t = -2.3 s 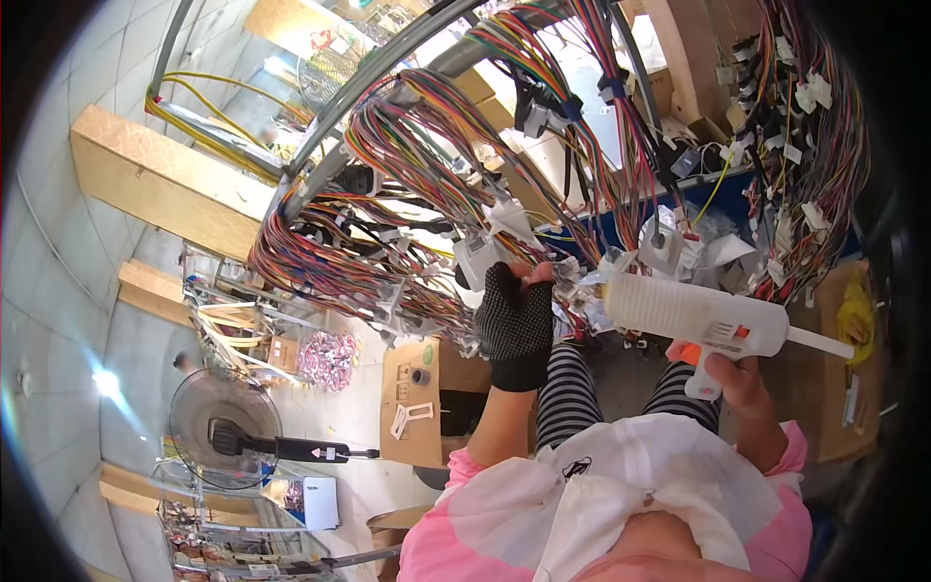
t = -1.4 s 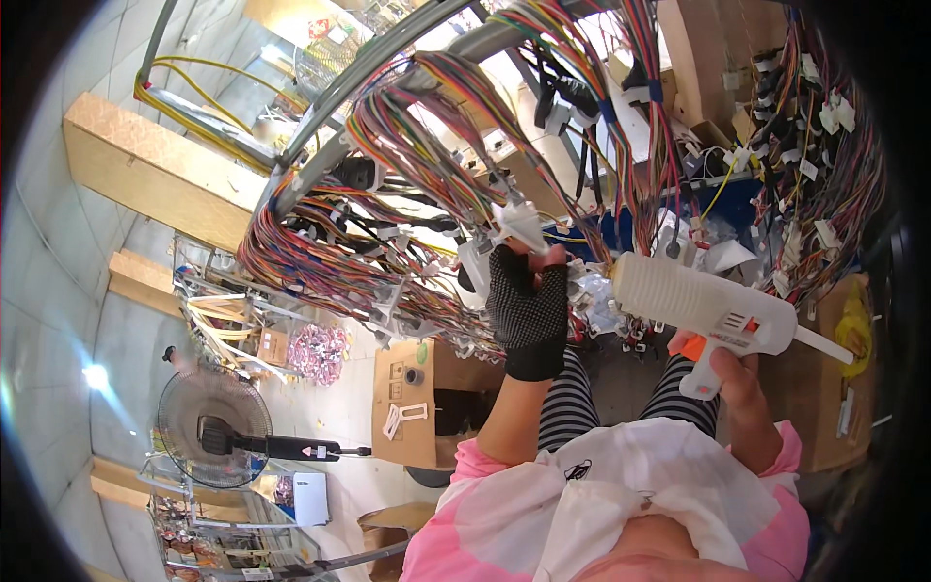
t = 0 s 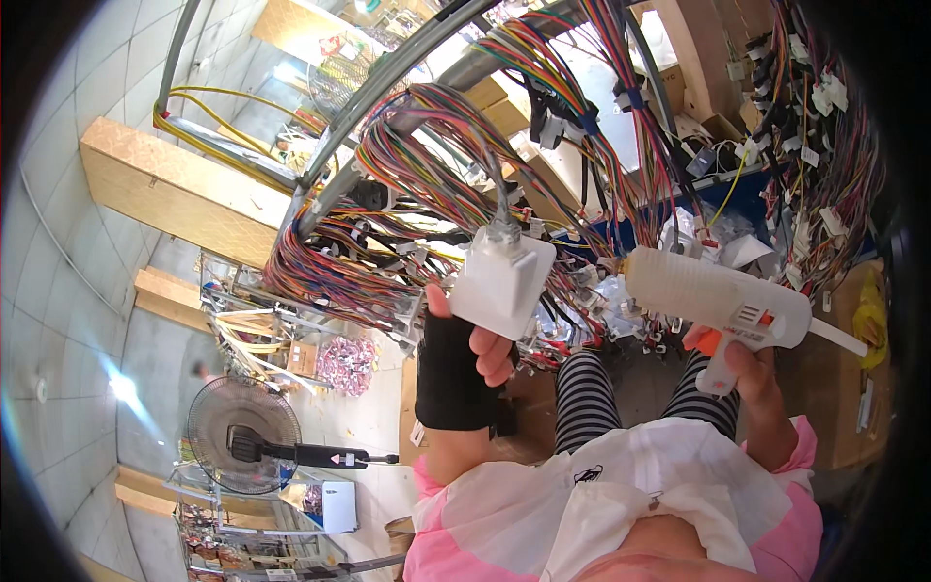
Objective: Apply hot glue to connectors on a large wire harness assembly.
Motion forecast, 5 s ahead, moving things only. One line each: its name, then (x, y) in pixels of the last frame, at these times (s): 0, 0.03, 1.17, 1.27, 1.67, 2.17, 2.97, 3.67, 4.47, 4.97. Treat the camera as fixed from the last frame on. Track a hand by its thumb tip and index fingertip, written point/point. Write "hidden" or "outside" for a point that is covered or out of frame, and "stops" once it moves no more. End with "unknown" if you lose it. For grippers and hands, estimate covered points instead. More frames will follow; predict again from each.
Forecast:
white hot glue gun: (717, 298) (719, 298) (723, 301) (725, 299) (721, 296) (719, 299) (717, 306) (695, 322) (691, 316) (682, 369)
white square connector on gray cable: (502, 281) (501, 277) (423, 44) (435, 57) (428, 59) (429, 67) (528, 231) stops
white square connector on gray cable: (495, 279) (495, 279) (495, 279) (495, 279) (495, 279) (495, 279) (495, 279) (509, 271) (506, 283) (488, 299)
left hand: (423, 284)/(493, 263) (417, 276)/(490, 257) (417, 12)/(431, 13) (442, 28)/(459, 31) (463, 41)/(481, 37) (448, 42)/(468, 42) (359, 20)/(381, 17) (486, 288)/(482, 276) (485, 297)/(491, 281) (454, 315)/(471, 293)
right hand: (733, 349)/(714, 294) (733, 349)/(714, 294) (732, 351)/(717, 298) (733, 353)/(715, 300) (733, 352)/(720, 294) (730, 353)/(720, 295) (729, 359)/(716, 299) (709, 366)/(696, 306) (705, 364)/(693, 307) (695, 414)/(686, 365)

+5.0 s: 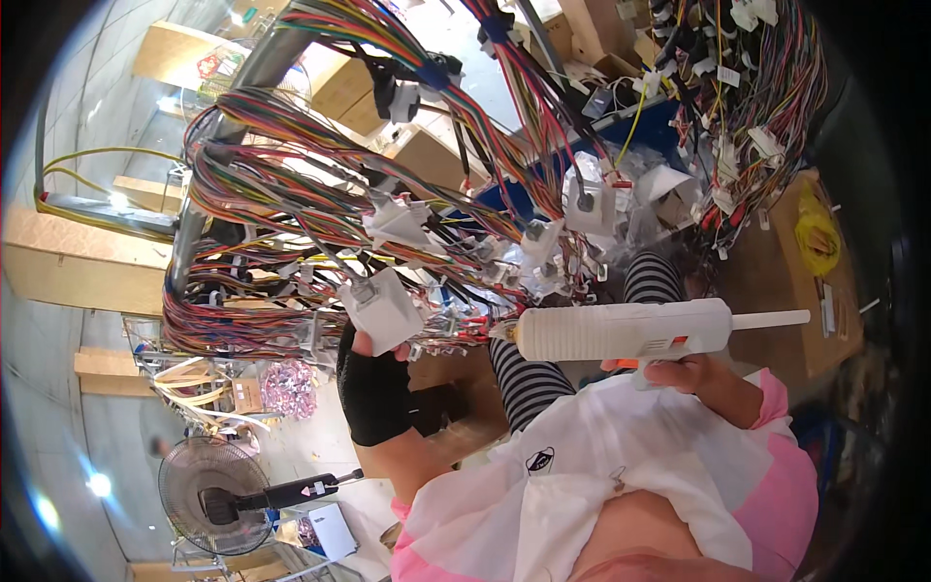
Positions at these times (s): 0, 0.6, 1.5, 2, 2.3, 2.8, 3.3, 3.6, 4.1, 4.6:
white hot glue gun: (623, 330) (582, 340) (549, 304) (551, 284) (548, 302) (556, 284) (557, 288) (563, 281) (561, 287) (551, 289)
left hand: (354, 334)/(369, 302) (376, 360)/(372, 312) (415, 327)/(382, 301) (413, 335)/(384, 299) (413, 335)/(385, 303) (416, 333)/(383, 299) (432, 325)/(398, 324) (435, 320)/(404, 324) stops
right hand: (649, 373)/(626, 326) (614, 376)/(601, 339) (578, 346)/(562, 314) (580, 329)/(559, 288) (579, 344)/(561, 317) (586, 336)/(569, 305) (582, 344)/(569, 337) (587, 333)/(573, 321) (588, 339)/(571, 310) (580, 341)/(561, 327)

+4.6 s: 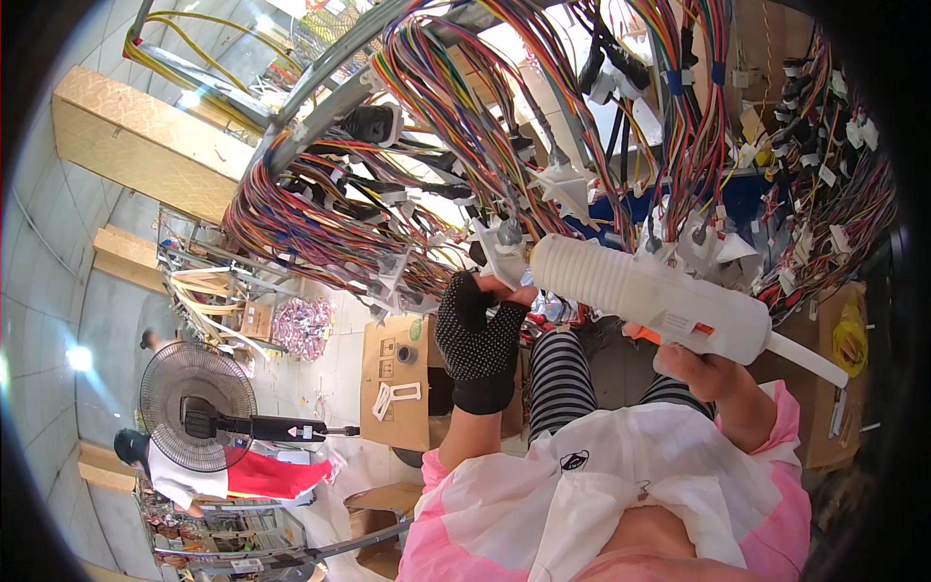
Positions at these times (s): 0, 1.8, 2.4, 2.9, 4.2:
white square connector on gray cable: (502, 252) (497, 257) (491, 258) (487, 257) (487, 268)
left hand: (532, 292)/(503, 290) (529, 288)/(491, 275) (519, 276)/(454, 269) (495, 260)/(469, 257) (499, 294)/(500, 289)
right hand: (660, 352)/(654, 333) (659, 350)/(655, 324) (671, 340)/(669, 290) (659, 353)/(653, 327) (667, 335)/(662, 285)

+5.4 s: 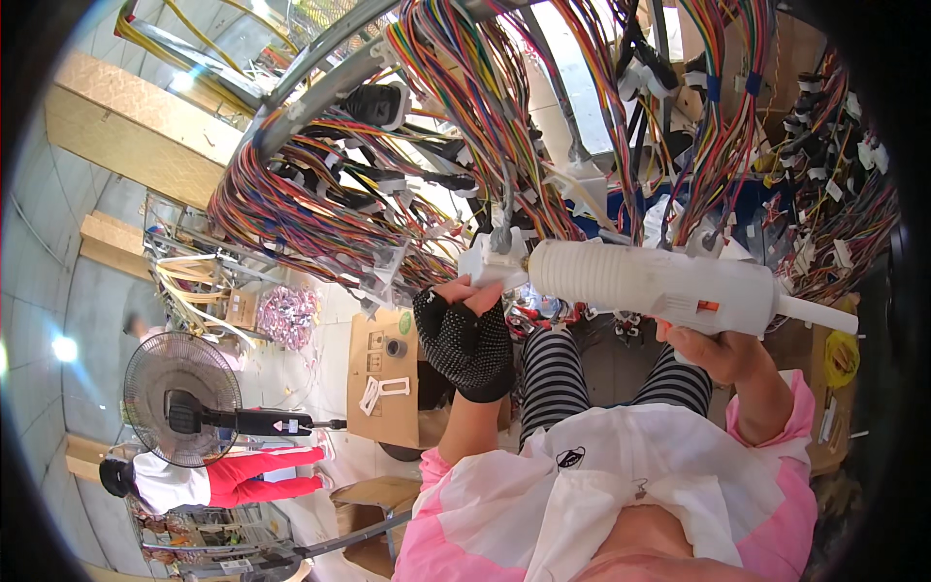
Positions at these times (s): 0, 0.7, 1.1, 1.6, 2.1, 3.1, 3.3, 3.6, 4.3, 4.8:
white hot glue gun: (653, 287) (656, 280) (662, 283) (657, 276) (661, 282) (653, 276) (659, 263) (651, 266) (665, 277) (665, 276)
left hand: (495, 291)/(495, 286) (503, 295)/(497, 289) (508, 295)/(504, 286) (520, 308)/(527, 293) (521, 314)/(527, 291) (523, 307)/(529, 295) (521, 309)/(531, 290) (525, 308)/(532, 293) (507, 296)/(503, 298) (486, 290)/(463, 290)
right hand: (671, 340)/(673, 299) (670, 342)/(669, 312) (675, 341)/(678, 303) (667, 347)/(662, 324) (670, 339)/(668, 330) (663, 344)/(656, 321) (671, 333)/(665, 283) (670, 326)/(666, 273) (686, 336)/(677, 291) (692, 330)/(684, 282)

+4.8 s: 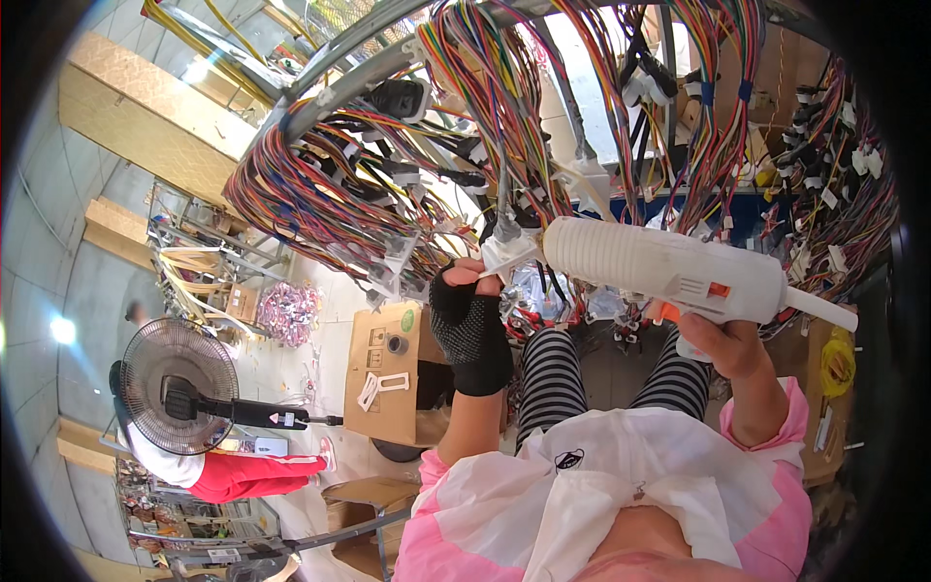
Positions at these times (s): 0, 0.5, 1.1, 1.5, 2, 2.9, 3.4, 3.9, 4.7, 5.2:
white hot glue gun: (665, 269) (667, 276) (672, 272) (666, 285) (667, 282) (648, 282) (649, 279) (650, 279) (647, 283) (652, 278)
white square connector on gray cable: (511, 250) (503, 255) (505, 256) (508, 265) (500, 269) (505, 249) (509, 248) stops
left hand: (494, 281)/(472, 279) (481, 282)/(461, 262) (485, 274)/(472, 257) (517, 279)/(513, 254) (492, 265)/(516, 242) (517, 245)/(538, 237) (518, 239)/(544, 236) (516, 239)/(544, 236) (524, 242)/(539, 232) (522, 239)/(545, 228)
right hand: (690, 321)/(683, 276) (690, 330)/(684, 271) (695, 325)/(689, 279) (688, 332)/(691, 268) (686, 337)/(683, 269) (667, 330)/(662, 284) (665, 328)/(660, 292) (663, 328)/(661, 301) (653, 351)/(649, 325) (655, 340)/(655, 313)

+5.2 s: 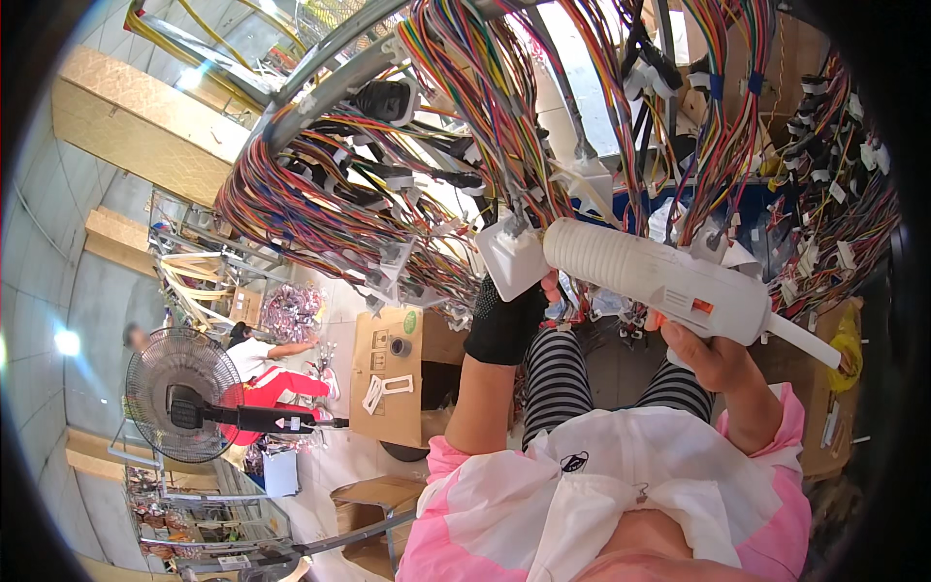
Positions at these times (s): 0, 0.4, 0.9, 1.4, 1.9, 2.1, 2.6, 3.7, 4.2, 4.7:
white hot glue gun: (656, 279) (657, 277) (692, 300) (668, 279) (667, 276) (673, 271) (674, 271) (731, 245) (732, 240) (721, 246)
white square connector on gray cable: (589, 182) (589, 182) (589, 182) (589, 182) (589, 182) (589, 182) (589, 182) (585, 169) (576, 193) (556, 217)
white square connector on gray cable: (512, 256) (508, 259) (530, 253) (525, 237) (524, 238) (527, 238) (525, 241) (518, 224) stops
left hand: (520, 242)/(544, 229) (513, 243)/(537, 235) (524, 263)/(512, 243) (519, 267)/(504, 258) (515, 270)/(502, 261) (517, 270)/(501, 262) (512, 267)/(497, 263) (597, 190)/(558, 187) (605, 211)/(579, 213) (602, 239)/(579, 244)
right hand: (659, 343)/(659, 317) (665, 335)/(661, 309) (700, 351)/(700, 295) (689, 329)/(687, 288) (676, 331)/(673, 305) (681, 326)/(681, 290) (690, 325)/(694, 288) (741, 303)/(726, 250) (744, 299)/(734, 239) (741, 307)/(744, 239)

